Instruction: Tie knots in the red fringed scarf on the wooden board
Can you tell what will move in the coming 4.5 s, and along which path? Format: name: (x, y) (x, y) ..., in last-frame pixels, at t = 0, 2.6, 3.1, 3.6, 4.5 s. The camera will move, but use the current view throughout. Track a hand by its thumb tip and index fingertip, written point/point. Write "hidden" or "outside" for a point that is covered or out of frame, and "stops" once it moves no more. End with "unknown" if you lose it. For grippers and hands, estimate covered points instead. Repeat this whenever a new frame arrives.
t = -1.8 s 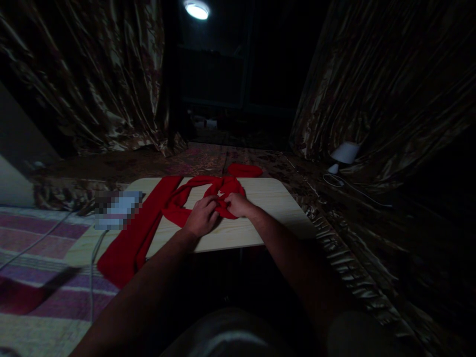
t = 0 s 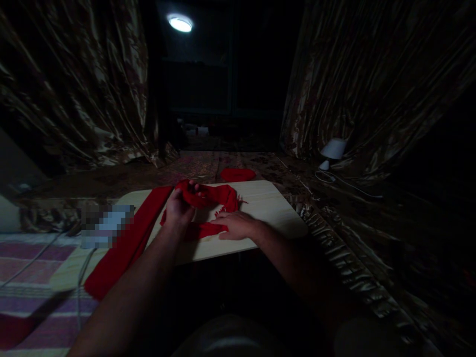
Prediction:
left hand: (184, 188)/(188, 182) (139, 194)/(145, 195) (148, 200)/(147, 198) (153, 201)/(151, 198) (193, 221)/(186, 221)
right hand: (221, 233)/(213, 225) (244, 194)/(247, 194) (246, 199)/(243, 199) (223, 214)/(221, 214) (190, 215)/(197, 211)

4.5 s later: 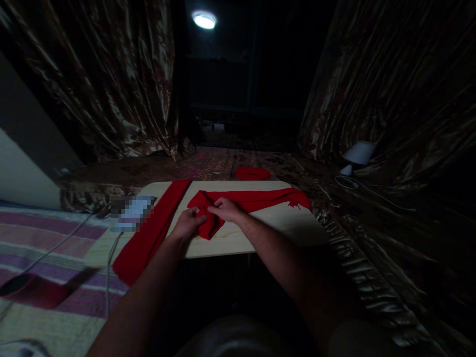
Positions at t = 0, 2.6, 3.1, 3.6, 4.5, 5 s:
left hand: (210, 217)/(203, 216) (183, 201)/(189, 200) (184, 188)/(191, 184) (181, 194)/(190, 191) unknown
right hand: (207, 210)/(213, 207) (294, 207)/(294, 203) (302, 193)/(301, 195) (300, 203)/(300, 201) (289, 202)/(289, 198) (270, 208)/(271, 195)

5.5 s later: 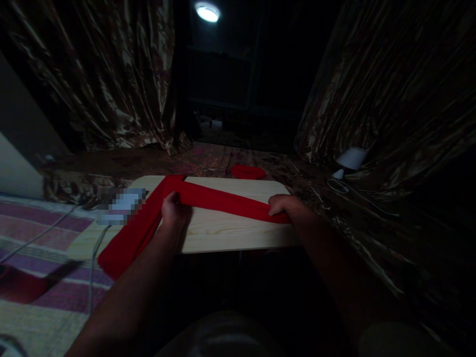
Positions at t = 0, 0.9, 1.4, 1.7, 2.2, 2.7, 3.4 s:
red fringed scarf: (219, 201) (218, 201) (219, 205) (219, 210) (211, 243) (215, 238) (241, 180)
left hand: (178, 192)/(179, 191) (170, 193)/(176, 186) (170, 192)/(175, 187) (170, 192)/(177, 186) (171, 192)/(181, 189) (190, 185)/(202, 185) (218, 190)/(218, 192)
right hand: (270, 217)/(272, 211) (255, 205)/(253, 203) (252, 213)/(253, 210) (256, 224)/(251, 223) (241, 278)/(242, 277) (212, 213)/(218, 198) (250, 174)/(250, 171)

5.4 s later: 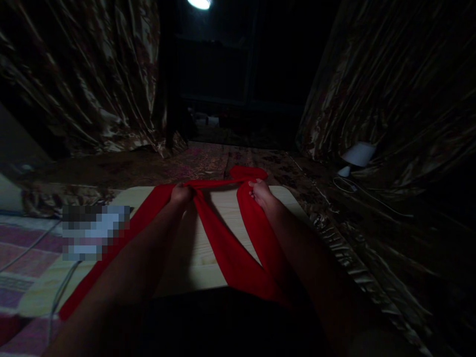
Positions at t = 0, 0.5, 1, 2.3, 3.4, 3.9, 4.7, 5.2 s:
red fringed scarf: (222, 184) (225, 189) (227, 190) (230, 231) (235, 220) (233, 220) (233, 228) (233, 228)
left hand: (196, 187)/(192, 186) (201, 195)/(199, 192) (202, 197)/(202, 187) unknown

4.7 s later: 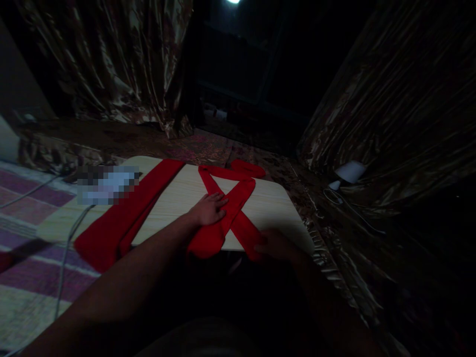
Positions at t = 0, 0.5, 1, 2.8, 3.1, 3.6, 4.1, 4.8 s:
red fringed scarf: (232, 206) (234, 205) (227, 204) (219, 202) (218, 203) (229, 205) (231, 203) (242, 202)
left hand: (225, 212)/(228, 200) (226, 212)/(228, 199) (216, 190)/(220, 184) (177, 177)/(169, 178) (183, 179)/(180, 175) (215, 212)/(224, 207) (213, 211)/(223, 211) (219, 219)/(221, 216)
right hand: (255, 248)/(258, 246) (298, 240)/(287, 226) (222, 182)/(219, 173) (229, 214)/(225, 211) (229, 213)/(225, 212) (226, 232)/(217, 222) (197, 256)/(187, 254) (238, 190)/(242, 188)

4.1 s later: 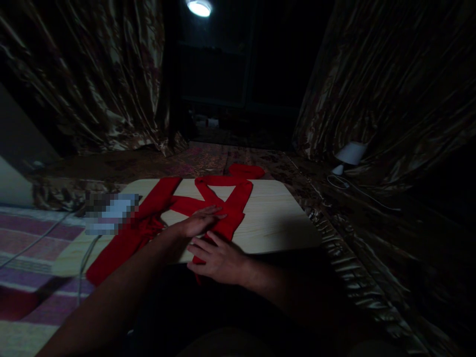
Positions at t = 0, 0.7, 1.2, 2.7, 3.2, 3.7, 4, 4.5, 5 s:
left hand: (213, 221)/(224, 219) (220, 227)/(223, 224) (221, 225)/(223, 225) (184, 182)/(189, 168) (229, 292)/(235, 291) (223, 223)/(227, 210) (223, 222)/(227, 209) stops
right hand: (202, 269)/(193, 268) (230, 197)/(233, 194) unknown

